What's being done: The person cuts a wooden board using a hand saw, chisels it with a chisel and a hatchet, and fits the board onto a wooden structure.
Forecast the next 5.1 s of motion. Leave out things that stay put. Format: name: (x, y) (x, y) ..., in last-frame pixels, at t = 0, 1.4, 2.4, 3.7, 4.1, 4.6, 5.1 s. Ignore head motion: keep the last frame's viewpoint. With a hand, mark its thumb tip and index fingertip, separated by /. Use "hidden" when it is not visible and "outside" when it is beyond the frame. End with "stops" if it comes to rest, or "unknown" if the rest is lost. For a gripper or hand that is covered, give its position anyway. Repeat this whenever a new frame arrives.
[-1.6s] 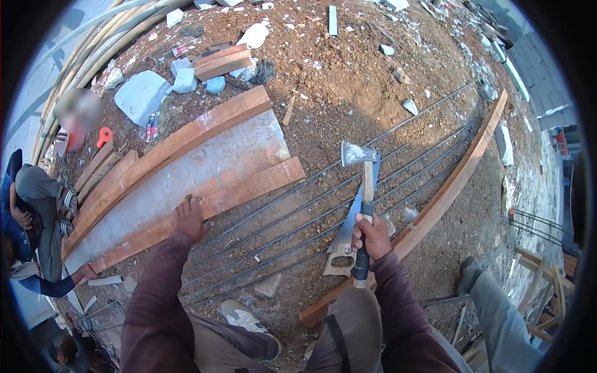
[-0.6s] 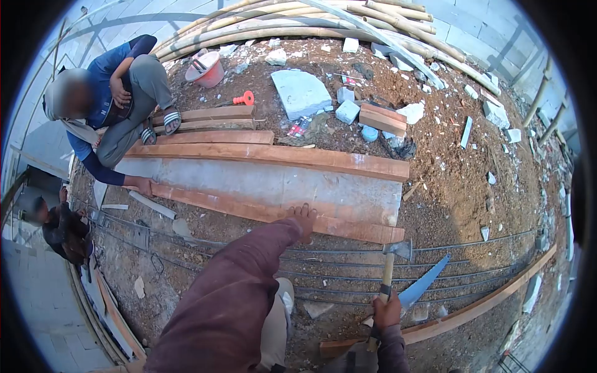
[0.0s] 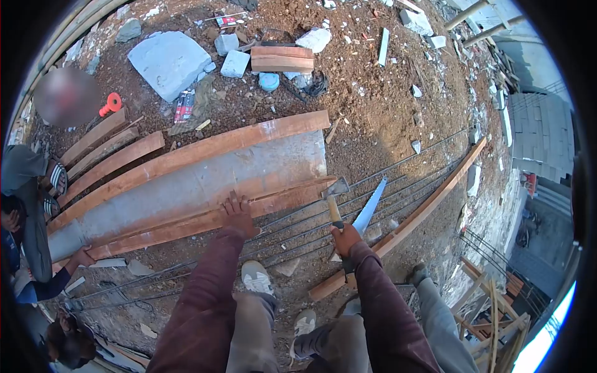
hatchet with taped wooden handle: (339, 222) (341, 203) (241, 82) (433, 255) (438, 247) (458, 282) (446, 218)
chisel with orange hand guard: (110, 104) (110, 104) hidden (293, 185) (293, 149) (370, 112) (371, 148)
reddish plank with notched end: (210, 221) (232, 212) stops
left hand: (259, 231)/(241, 196) (109, 94)/(107, 97) (142, 128)/(141, 127) (497, 223)/(470, 229) (442, 154)/(436, 160) (453, 123)/(443, 120) (420, 161)/(412, 158)
right hand: (331, 228)/(336, 235) (337, 213)/(340, 218) (236, 85)/(233, 93) (448, 259)/(428, 252) (442, 269)/(427, 271) (458, 287)/(449, 293) (447, 225)/(443, 226)

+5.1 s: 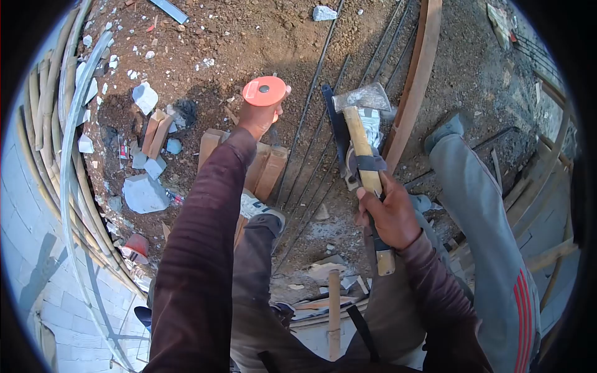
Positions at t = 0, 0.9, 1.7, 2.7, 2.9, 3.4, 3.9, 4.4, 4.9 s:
hatchet with taped wooden handle: (367, 163) (390, 52) (338, 81) (369, 39) (328, 105) (359, 96) (351, 123) (378, 102) (410, 69)
chisel with orange hand guard: (266, 97) (289, 101) (291, 99) (291, 104) (290, 101) (291, 206) (293, 144) (301, 112) (306, 113)
left hand: (291, 88)/(281, 95) (306, 99)/(299, 102) (308, 99)/(302, 99) (306, 105)/(302, 106) (307, 102)/(304, 103) (300, 220)/(298, 199) (324, 146)/(317, 135) (322, 108)/(317, 106) (327, 111)/(321, 112)
right hand: (360, 188)/(362, 186) (387, 62)/(386, 69) (344, 91)/(355, 103) (366, 44)/(372, 62) (329, 116)/(344, 126) (359, 119)/(367, 131) (351, 137)/(358, 146) (377, 114)/(380, 125) (411, 81)/(409, 92)

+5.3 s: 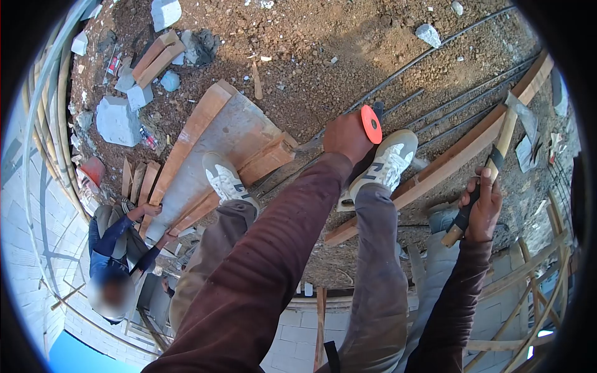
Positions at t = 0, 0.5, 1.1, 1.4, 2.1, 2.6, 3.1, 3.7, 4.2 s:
hatchet with taped wooden handle: (495, 159) (511, 158) (384, 178) (452, 170) (430, 171) (395, 156) (424, 170) (429, 172) (430, 165)
chisel with orange hand guard: (359, 129) (359, 127) (336, 140) (333, 205) (357, 130) (348, 122) (290, 241) (347, 139) (351, 126)
left hand: (373, 129)/(364, 127) (370, 125)/(366, 122) (343, 143)/(338, 139) (341, 207)/(340, 191) (372, 126)/(368, 121) (360, 119)/(354, 115) (298, 239)/(300, 223) (357, 143)/(351, 135) (365, 126)/(356, 119)
right hand: (488, 169)/(477, 172) (495, 159)/(484, 165) (398, 190)/(403, 197) (443, 183)/(434, 192) (424, 184)/(418, 193) (394, 173)/(398, 180) (416, 185)/(413, 194) (421, 185)/(418, 197) (421, 178)/(416, 188)

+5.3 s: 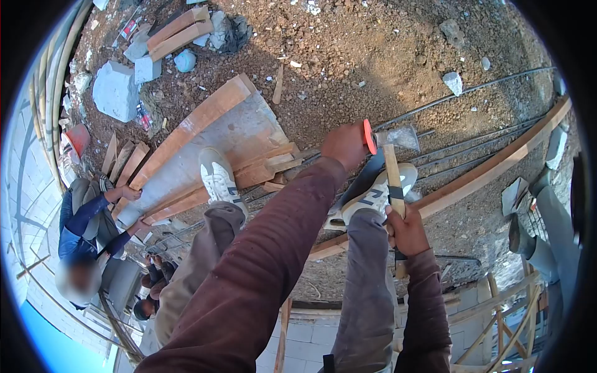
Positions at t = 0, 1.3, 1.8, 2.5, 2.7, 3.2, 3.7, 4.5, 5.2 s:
hatchet with taped wooden handle: (396, 191) (385, 208) (372, 110) stops
chisel with orange hand guard: (359, 141) (277, 229) (187, 257) (159, 252) (173, 255) (204, 256) (172, 250) (452, 211) (473, 221)
small flat wood offcut: hidden hidden hidden (296, 150) (284, 145) (280, 149) (309, 189) (324, 139) (341, 81)
left hand: (369, 143)/(364, 133) (282, 229)/(280, 216) (209, 249)/(206, 252) (178, 245)/(176, 246) (191, 240)/(191, 241) (224, 238)/(220, 244) (178, 227)/(179, 238) (378, 295)/(371, 268) (322, 297)/(322, 294)
right hand: (388, 208)/(389, 218) (378, 233)/(383, 237) (309, 164)/(326, 158) (287, 150)/(293, 156) (263, 153)/(273, 155) (254, 160)/(261, 158) (308, 183)/(311, 187) (446, 240)/(448, 236) (446, 309)/(448, 306)

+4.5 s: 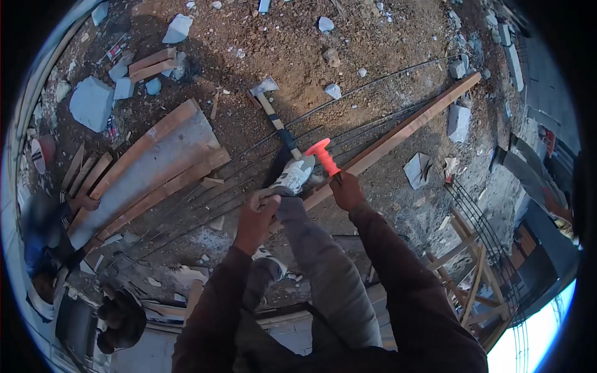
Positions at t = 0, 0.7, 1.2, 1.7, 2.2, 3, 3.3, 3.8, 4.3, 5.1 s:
chisel with orange hand guard: (326, 159) (364, 177) (381, 185) (378, 174) stops
hand saw with blue blade: (278, 166) (278, 166) (278, 166) (271, 180) (270, 179) (229, 196) (205, 245) (217, 245) (196, 243) (196, 243)
long wooden board: (392, 140) (392, 140) (354, 169) (363, 161) (338, 185) (330, 194) (338, 183) (317, 149) (314, 115) (309, 136)
small flat wood offcut: (244, 141) (254, 100) stops
left hand: (277, 199)/(272, 192) (260, 271)/(259, 270) (279, 237)/(267, 224) (263, 190)/(255, 189) (262, 208)/(254, 209) (241, 234)/(245, 232) (225, 262)/(228, 256) (231, 251)/(233, 246) (234, 220)/(222, 218) (237, 177)/(230, 161)
right hand: (329, 180)/(332, 181) (375, 266)/(378, 265) (386, 199)/(389, 196) (352, 165)/(356, 154) (296, 156)/(305, 140) (340, 184)/(331, 165) (348, 187)/(341, 171) (363, 147)/(357, 130) (361, 117)/(356, 99) (368, 122)/(364, 102)

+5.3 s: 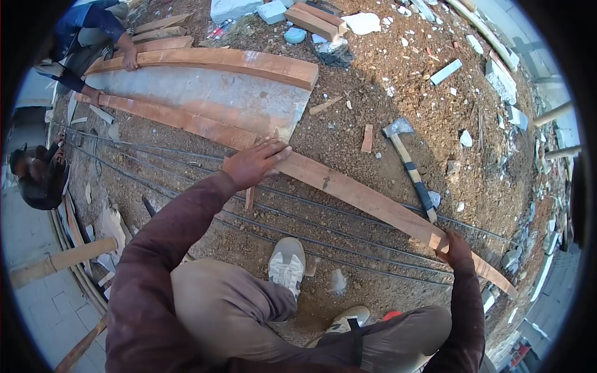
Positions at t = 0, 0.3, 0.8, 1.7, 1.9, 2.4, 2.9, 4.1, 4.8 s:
long wooden board: (387, 210) (381, 204) (376, 207) (367, 191) (352, 185) (346, 192) (348, 188) (366, 188) (364, 189)
left hand: (276, 173)/(290, 148) (257, 163)/(269, 132) (250, 165)/(265, 136) stops
right hand: (439, 254)/(447, 232) (432, 248)/(440, 226) (431, 253)/(439, 232) (389, 229)/(397, 188) (371, 215)/(373, 182) (371, 218)/(372, 186) (372, 214)/(371, 181) (374, 213)/(372, 184) (355, 206)/(369, 187)

